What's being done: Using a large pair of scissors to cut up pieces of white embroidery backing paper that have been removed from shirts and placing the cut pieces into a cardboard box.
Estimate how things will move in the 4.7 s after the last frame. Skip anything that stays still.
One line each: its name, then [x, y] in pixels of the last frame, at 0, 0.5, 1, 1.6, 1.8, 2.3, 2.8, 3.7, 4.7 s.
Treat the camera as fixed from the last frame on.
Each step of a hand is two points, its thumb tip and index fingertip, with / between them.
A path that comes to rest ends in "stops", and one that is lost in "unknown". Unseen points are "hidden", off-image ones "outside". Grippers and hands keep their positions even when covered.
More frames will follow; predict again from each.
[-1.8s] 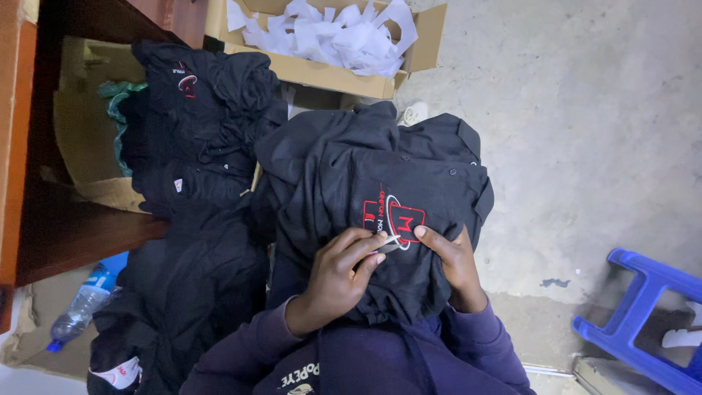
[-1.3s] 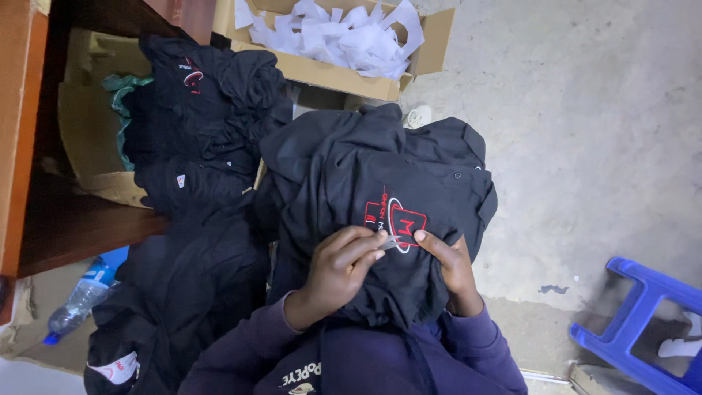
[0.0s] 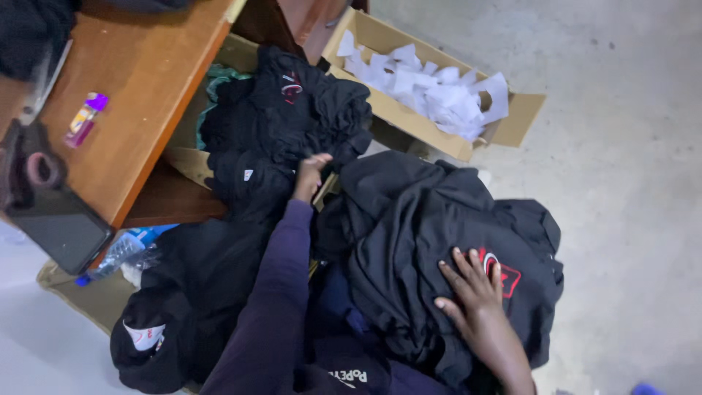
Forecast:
small thread snips with pink handle: hidden [296, 197] hidden hidden hidden [450, 336] [451, 315] [455, 277] [448, 271]
black polo shirt with red logo: [455, 263] [472, 272] [472, 272] hidden hidden hidden hidden hidden hidden
black polo shirt with red logo: [324, 137] [337, 170] [426, 208] [426, 257] [436, 263] [436, 255] [426, 245] [423, 249] [425, 254]
left hand: [332, 152]/[338, 148] [313, 188]/[325, 192] [413, 248]/[427, 229] [478, 387]/[512, 378] [445, 337]/[451, 326] [450, 340]/[480, 320] [443, 308]/[467, 298] [450, 299]/[456, 281] [449, 288]/[447, 275]
right hand: [440, 309]/[443, 273] [436, 295]/[420, 286] [502, 264]/[475, 248] [603, 298]/[597, 300] [553, 326]/[550, 308] [547, 277]/[545, 268] [480, 277]/[477, 263] [491, 278]/[488, 263] [488, 283]/[466, 272]

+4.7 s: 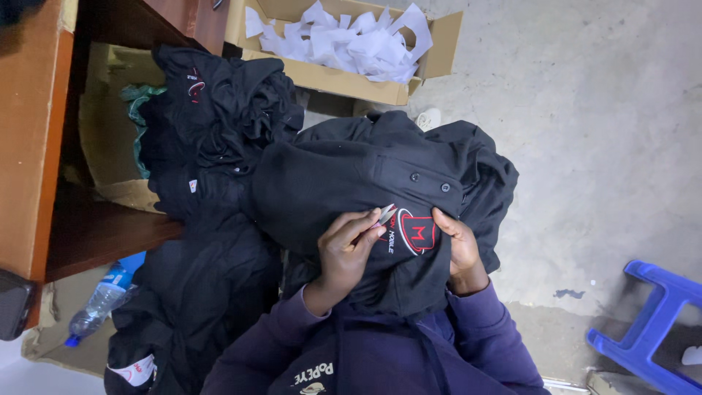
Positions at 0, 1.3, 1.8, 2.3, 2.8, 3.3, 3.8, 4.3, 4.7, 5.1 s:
small thread snips with pink handle: [381, 217] [399, 251] [399, 249] [396, 244] [399, 241] [379, 233] [376, 238] [384, 226] [372, 223] [380, 233]
left hand: [386, 233]/[381, 221] [397, 267]/[401, 256] [398, 267]/[400, 256] [393, 260]/[397, 254] [394, 255]/[398, 246] [375, 246]/[380, 235] [372, 244]/[376, 242] [380, 235]/[385, 226] [370, 237]/[374, 224] [375, 241]/[380, 236]
right hand: [429, 217]/[409, 213] [427, 228]/[424, 208] [428, 227]/[422, 209] [429, 227]/[425, 209] [417, 248]/[414, 214] [425, 243]/[414, 219] [427, 239]/[413, 216] [425, 245]/[415, 216] [434, 245]/[416, 222] [440, 245]/[418, 222]

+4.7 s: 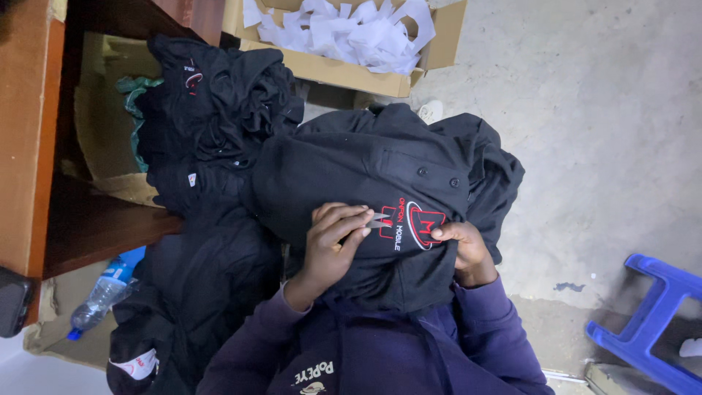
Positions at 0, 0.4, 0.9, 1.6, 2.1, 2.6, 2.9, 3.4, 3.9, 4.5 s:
small thread snips with pink handle: [373, 219] [381, 229] [385, 213] [378, 226] [383, 228] hidden hidden hidden hidden [385, 283]
black polo shirt with red logo: [367, 206] [370, 208] [371, 208] [372, 206] [375, 210] [432, 230] [534, 221] stops
black polo shirt with red logo: [203, 90] [203, 90] [203, 90] [203, 90] [203, 90] [203, 90] [203, 90] [199, 100] [292, 242] [374, 185]
left hand: [370, 233]/[374, 220] [376, 237]/[381, 233] [381, 223]/[386, 213] [374, 236]/[378, 226] [377, 239]/[383, 230] [355, 225]/[359, 207] [284, 168]/[288, 164] [223, 145]/[216, 123] [417, 301]/[458, 285] [388, 296]/[405, 257]
right hand: [435, 241]/[417, 217] [441, 241]/[419, 217] [435, 247]/[418, 220] [436, 243]/[420, 217] [443, 242]/[424, 214] [530, 257]/[529, 217] [558, 223]/[574, 225] [402, 236]/[394, 221] [409, 225]/[409, 241] [507, 137]/[485, 135]

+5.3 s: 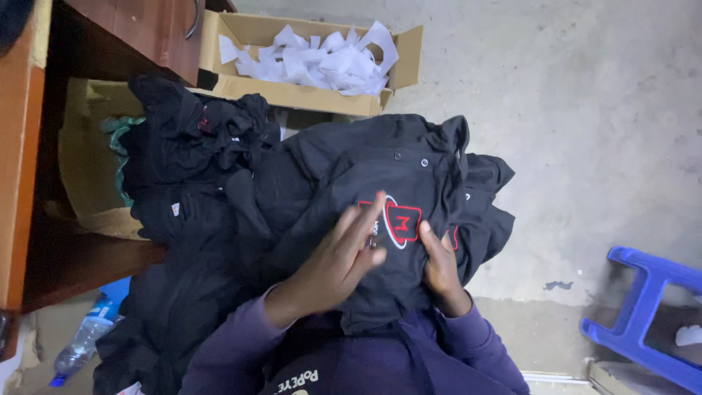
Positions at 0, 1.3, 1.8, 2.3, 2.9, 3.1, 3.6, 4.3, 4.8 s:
small thread snips with pink handle: [373, 242] [388, 247] [378, 240] [379, 229] [382, 223] [379, 221] [376, 218] [378, 216] [371, 236]
left hand: [385, 263]/[391, 213] [390, 263]/[392, 242] [383, 256]/[383, 237] [383, 248]/[382, 227] [388, 241]/[382, 218] [382, 238]/[378, 217] [380, 235]/[374, 214] [381, 233]/[377, 213] [368, 251]/[373, 228]
right hand: [421, 240]/[422, 218] [411, 229]/[414, 217] [412, 233]/[420, 212] [412, 246]/[419, 217] [412, 260]/[398, 236] [414, 261]/[399, 239] [419, 266]/[400, 234] [421, 267]/[404, 230] [428, 251]/[412, 225]

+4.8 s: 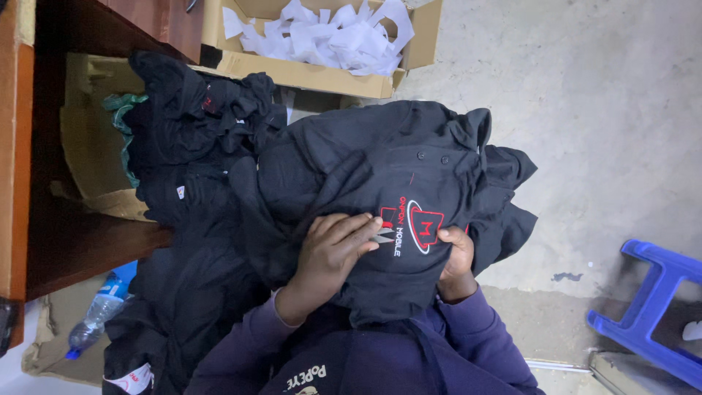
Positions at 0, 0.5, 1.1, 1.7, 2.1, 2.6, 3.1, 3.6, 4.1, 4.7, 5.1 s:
small thread snips with pink handle: [380, 234] [376, 234] [379, 239] [376, 241] [379, 231] [379, 232] [379, 239] [380, 232] [380, 236] [384, 224] [374, 220]
left hand: [377, 249]/[382, 226] [378, 254]/[386, 235] [379, 253]/[386, 234] [378, 254]/[385, 238] [378, 245]/[383, 228] [378, 246]/[384, 228] [379, 250]/[385, 237] [379, 244]/[385, 229] [381, 246]/[386, 235] [385, 235]/[388, 223] [374, 233]/[374, 213]

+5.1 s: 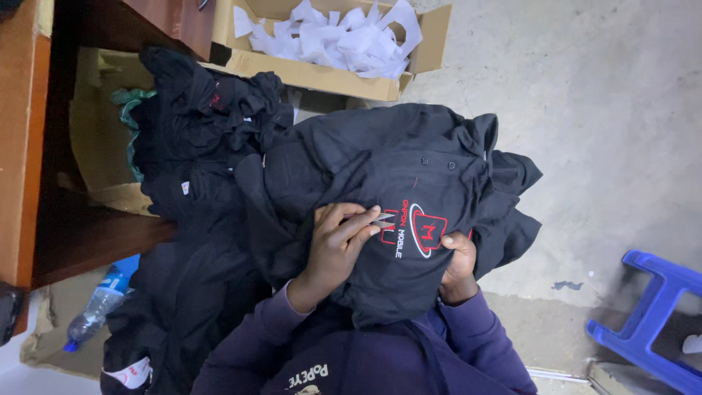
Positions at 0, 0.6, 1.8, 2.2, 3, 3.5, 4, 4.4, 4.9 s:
small thread snips with pink handle: [380, 219] [378, 218] hidden hidden hidden hidden [378, 306] [379, 246] [376, 237]
black polo shirt with red logo: [378, 208] [378, 208] [373, 201] [354, 199] [354, 199] hidden hidden hidden hidden
black polo shirt with red logo: [220, 108] [220, 108] [220, 108] [221, 109] [328, 176] [400, 176] [371, 192] stops
left hand: [379, 233]/[380, 213] [378, 233]/[381, 218] [256, 166]/[261, 160] [220, 125]/[222, 119] [350, 241]/[349, 206] [369, 319]/[360, 313] [381, 330]/[378, 311] [385, 262]/[372, 216] [375, 254]/[375, 237]
right hand: [441, 252]/[426, 220] [444, 246]/[427, 218] [384, 209]/[392, 168] [361, 205]/[357, 182] [400, 217]/[405, 198] [491, 170]/[470, 165] [430, 245]/[425, 237] [413, 259]/[412, 233] [420, 242]/[422, 214]

